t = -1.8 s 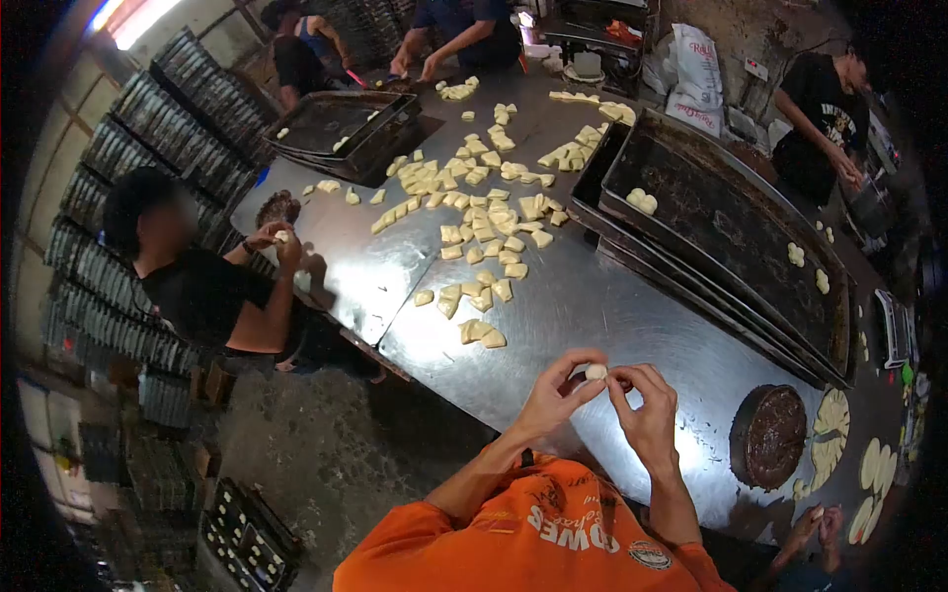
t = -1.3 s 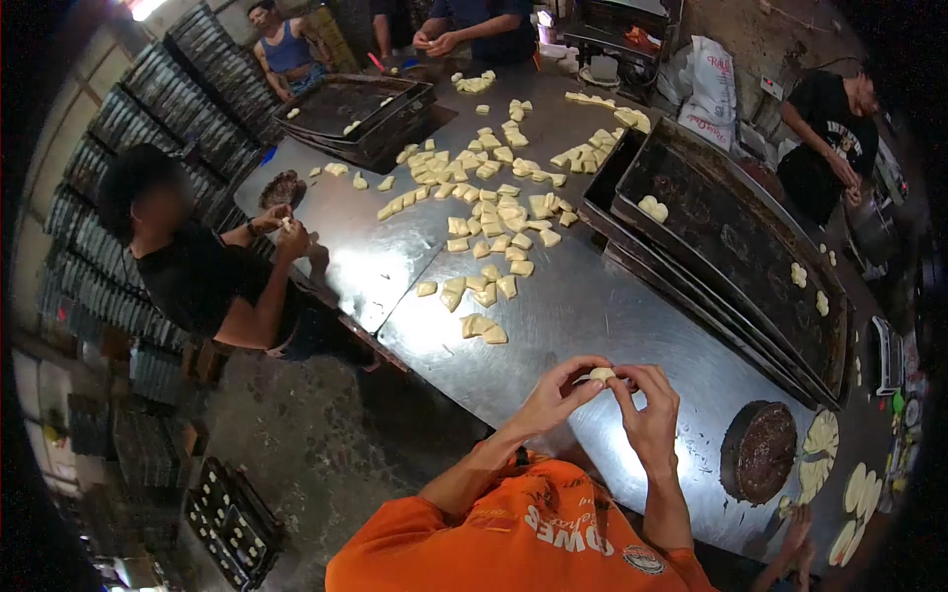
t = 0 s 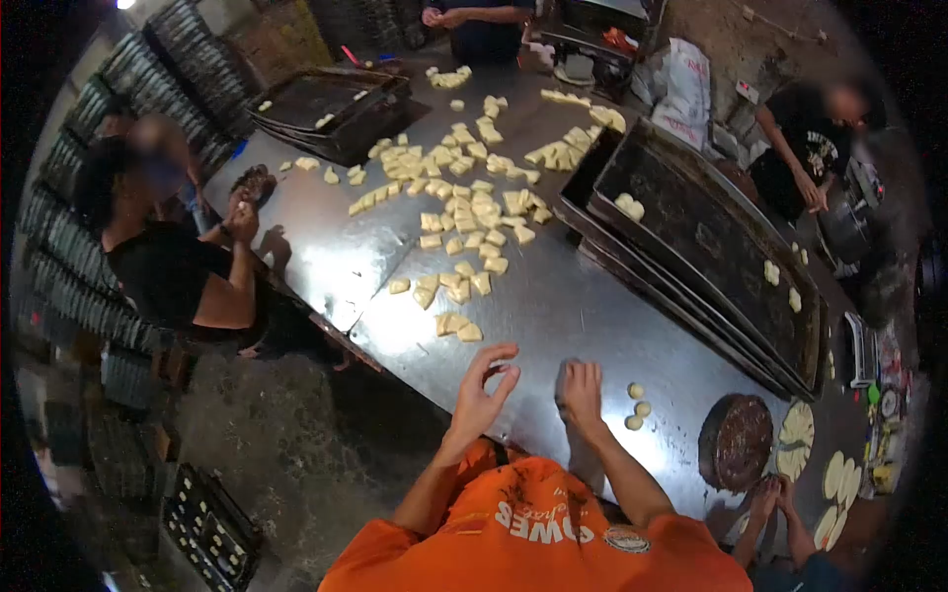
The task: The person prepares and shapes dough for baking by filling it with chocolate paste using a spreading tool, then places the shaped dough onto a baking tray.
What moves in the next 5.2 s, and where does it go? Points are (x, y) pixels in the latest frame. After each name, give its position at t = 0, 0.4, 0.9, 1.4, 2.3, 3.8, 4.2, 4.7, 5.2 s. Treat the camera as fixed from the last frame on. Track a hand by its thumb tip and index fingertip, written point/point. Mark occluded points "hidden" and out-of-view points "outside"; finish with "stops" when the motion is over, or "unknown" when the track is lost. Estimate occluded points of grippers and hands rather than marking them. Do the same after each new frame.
dough ball: hidden hidden (590, 392) (643, 392) hidden hidden hidden hidden hidden
cluster of dough balls: (638, 407) (638, 407) (638, 407) (638, 407) (599, 407) hidden (685, 246) (677, 243) (677, 243)
left hand: (517, 373)/(516, 352) (528, 369)/(528, 350) (576, 391)/(578, 372) (628, 402)/(639, 380) (596, 414)/(612, 391) (688, 246)/(687, 238) (712, 250)/(698, 218) (459, 321)/(439, 312) (548, 325)/(543, 311)
right hand: (563, 388)/(564, 375) (555, 387)/(560, 378) (644, 371)/(644, 369) (652, 437)/(658, 433) (603, 423)/(615, 398) (651, 414)/(656, 402) (651, 424)/(655, 411) (584, 389)/(582, 374) (595, 381)/(599, 371)

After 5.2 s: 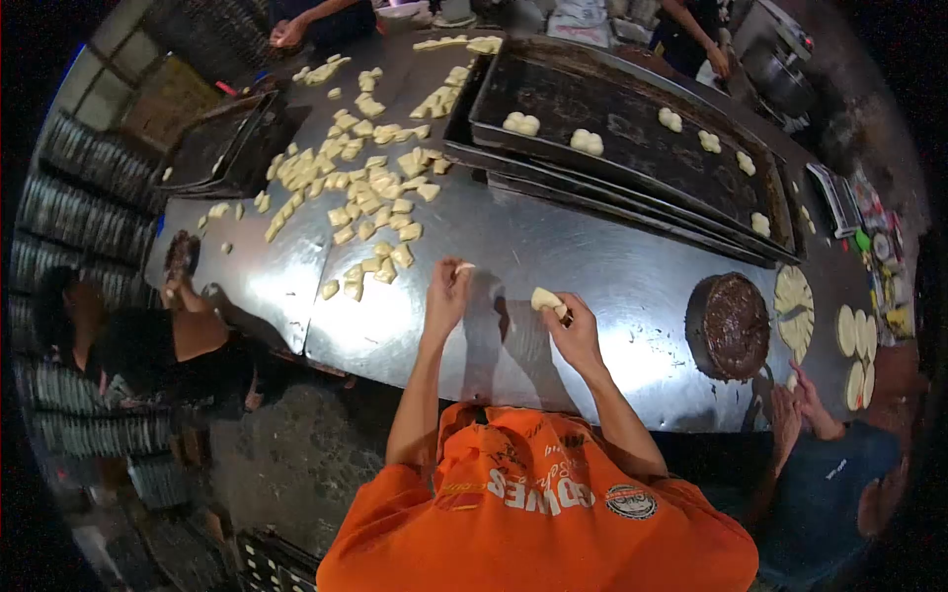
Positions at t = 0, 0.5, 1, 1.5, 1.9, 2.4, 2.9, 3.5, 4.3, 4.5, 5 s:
small dough piece: (464, 268) (472, 341) (481, 336) (490, 331) (497, 327) stops
small dough piece: (547, 300) (561, 355) hidden hidden hidden (573, 264) (573, 264) (573, 264) (573, 264) (573, 264) (596, 288)
small dough piece: hidden (451, 259) (451, 259) (451, 259) (451, 259) (512, 302) hidden hidden (576, 309) (544, 303) (544, 303)
small dough piece: hidden hidden hidden hidden hidden (433, 344) hidden hidden (478, 283) (498, 269) (498, 269)
left hand: (473, 274)/(464, 262) (485, 339)/(476, 325) (485, 317)/(478, 310) (480, 326)/(473, 320) (430, 286)/(418, 285) (415, 339)/(410, 335) (477, 358)/(464, 350) (437, 322)/(432, 322) (486, 285)/(480, 268) (557, 269)/(563, 246) (598, 292)/(598, 279)
right hand: (541, 314)/(544, 302) (556, 351)/(563, 335) (549, 327)/(551, 323) (562, 333)/(568, 324) (551, 263)/(560, 248) (513, 313)/(510, 294) (536, 369)/(538, 363) (571, 333)/(573, 331) (574, 324)/(583, 310) (567, 328)/(571, 309) (612, 309)/(614, 293)

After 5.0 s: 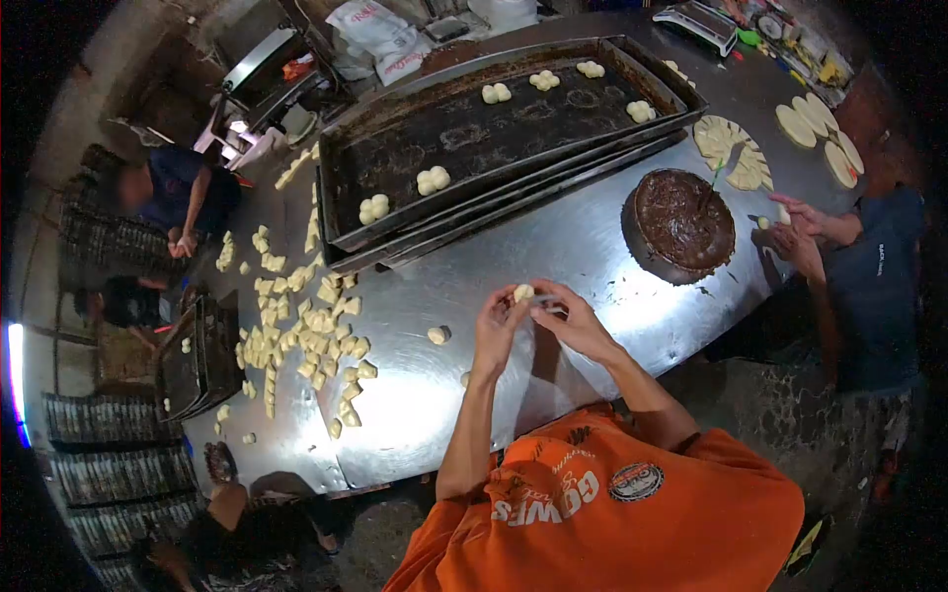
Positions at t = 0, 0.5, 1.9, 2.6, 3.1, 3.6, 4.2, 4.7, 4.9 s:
small dough piece: (523, 293) (539, 309) (604, 288) (514, 312) (515, 336) hidden hidden (556, 335) (537, 319)
small dough piece: (491, 335) (491, 335) (491, 335) (491, 335) (491, 335) (491, 335) (493, 335) (472, 342) (471, 335)
left hand: (519, 301)/(515, 287) (531, 321)/(527, 315) (584, 299)/(580, 276) (504, 335)/(494, 293) (515, 352)/(507, 327) (470, 362)/(453, 343) (497, 352)/(489, 340) (471, 349)/(463, 338) (453, 342)/(459, 330)
right hand: (537, 309)/(533, 291) (547, 316)/(536, 301) (621, 277)/(607, 267) (529, 330)/(515, 310) (522, 346)/(518, 334) (527, 382)/(518, 376) (533, 358)/(523, 345) (564, 330)/(563, 315) (536, 332)/(532, 317)

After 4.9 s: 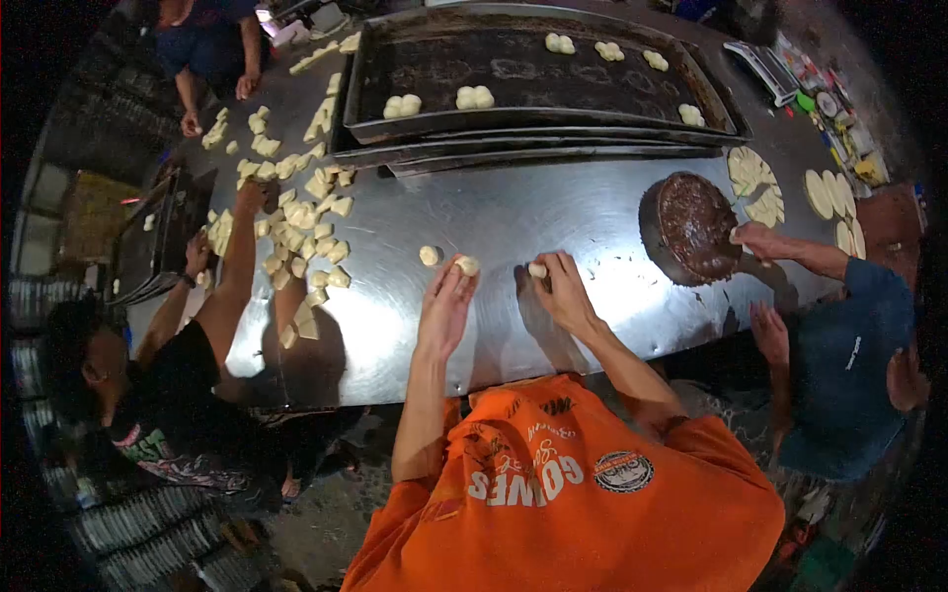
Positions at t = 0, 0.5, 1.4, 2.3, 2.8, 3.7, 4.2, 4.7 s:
small dough piece: (467, 266) (505, 258) (670, 242) (544, 253) (532, 276) hidden hidden (559, 291)
left hand: (453, 266)/(461, 256) (502, 270)/(492, 258) (567, 282)/(563, 265) (502, 248)/(509, 223) (515, 280)/(518, 255) (437, 288)/(432, 271) (446, 256)/(443, 241) (465, 265)/(461, 242)
right hand: (537, 281)/(537, 265) (518, 262)/(506, 242) (675, 243)/(675, 234) (554, 273)/(555, 240) (540, 274)/(539, 262) (516, 300)/(511, 292) (541, 310)/(541, 305) (555, 299)/(561, 281)

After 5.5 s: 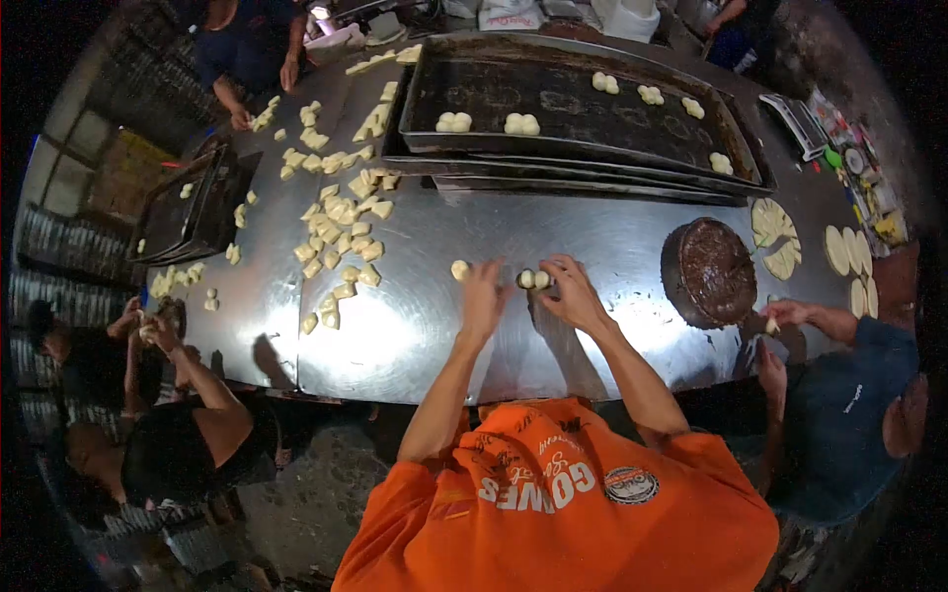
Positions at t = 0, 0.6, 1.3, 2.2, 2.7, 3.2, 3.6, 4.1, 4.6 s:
small dough piece: (461, 269) (564, 284) (702, 277) (619, 285) (576, 263) (564, 284) (563, 315) hidden hidden
left hand: (506, 285)/(501, 256) (557, 293)/(555, 280) (596, 293)/(594, 283) (601, 284)/(603, 256) (552, 268)/(553, 226) (555, 293)/(567, 271) (567, 330)/(569, 297) (472, 297)/(462, 272) (477, 336)/(484, 315)
right hand: (546, 290)/(546, 266) (564, 288)/(559, 273) (703, 289)/(701, 271) (635, 284)/(623, 271) (588, 286)/(577, 262) (581, 297)/(578, 284) (576, 320)/(576, 310) (557, 329)/(558, 325) (546, 323)/(545, 318)

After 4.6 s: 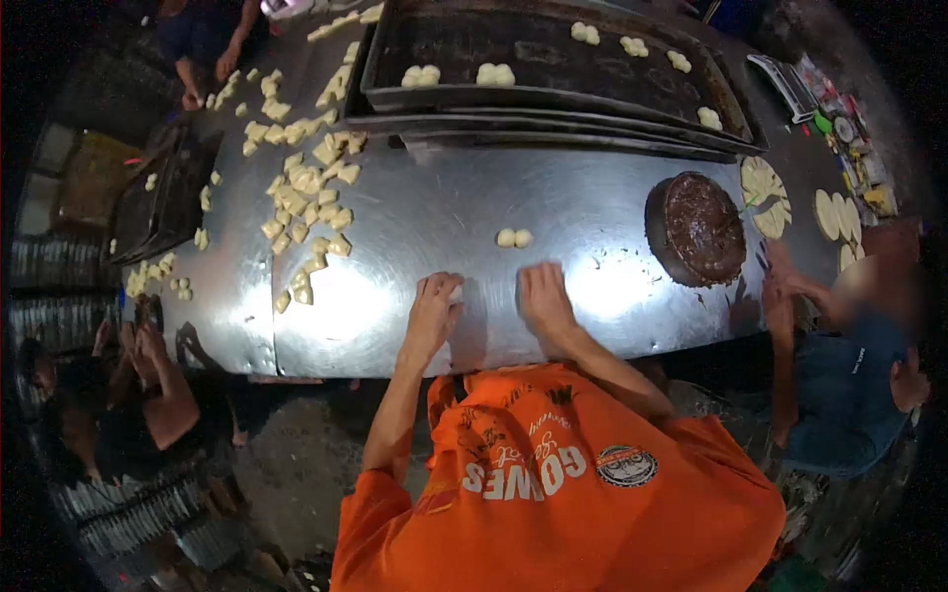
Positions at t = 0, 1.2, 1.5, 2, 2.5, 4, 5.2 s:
small dough piece: (455, 293) (529, 247) (590, 265) (676, 239) (620, 254) (455, 291) hidden
left hand: (456, 302)/(462, 279) (517, 243)/(517, 236) (570, 276)/(568, 263) (556, 262)/(558, 253) (607, 261)/(605, 230) (427, 296)/(400, 282) (472, 299)/(469, 281)
right hand: (529, 284)/(528, 279) (542, 248)/(530, 233) (610, 264)/(595, 250) (677, 241)/(674, 228) (640, 249)/(628, 235) (462, 268)/(462, 263) (475, 254)/(477, 247)

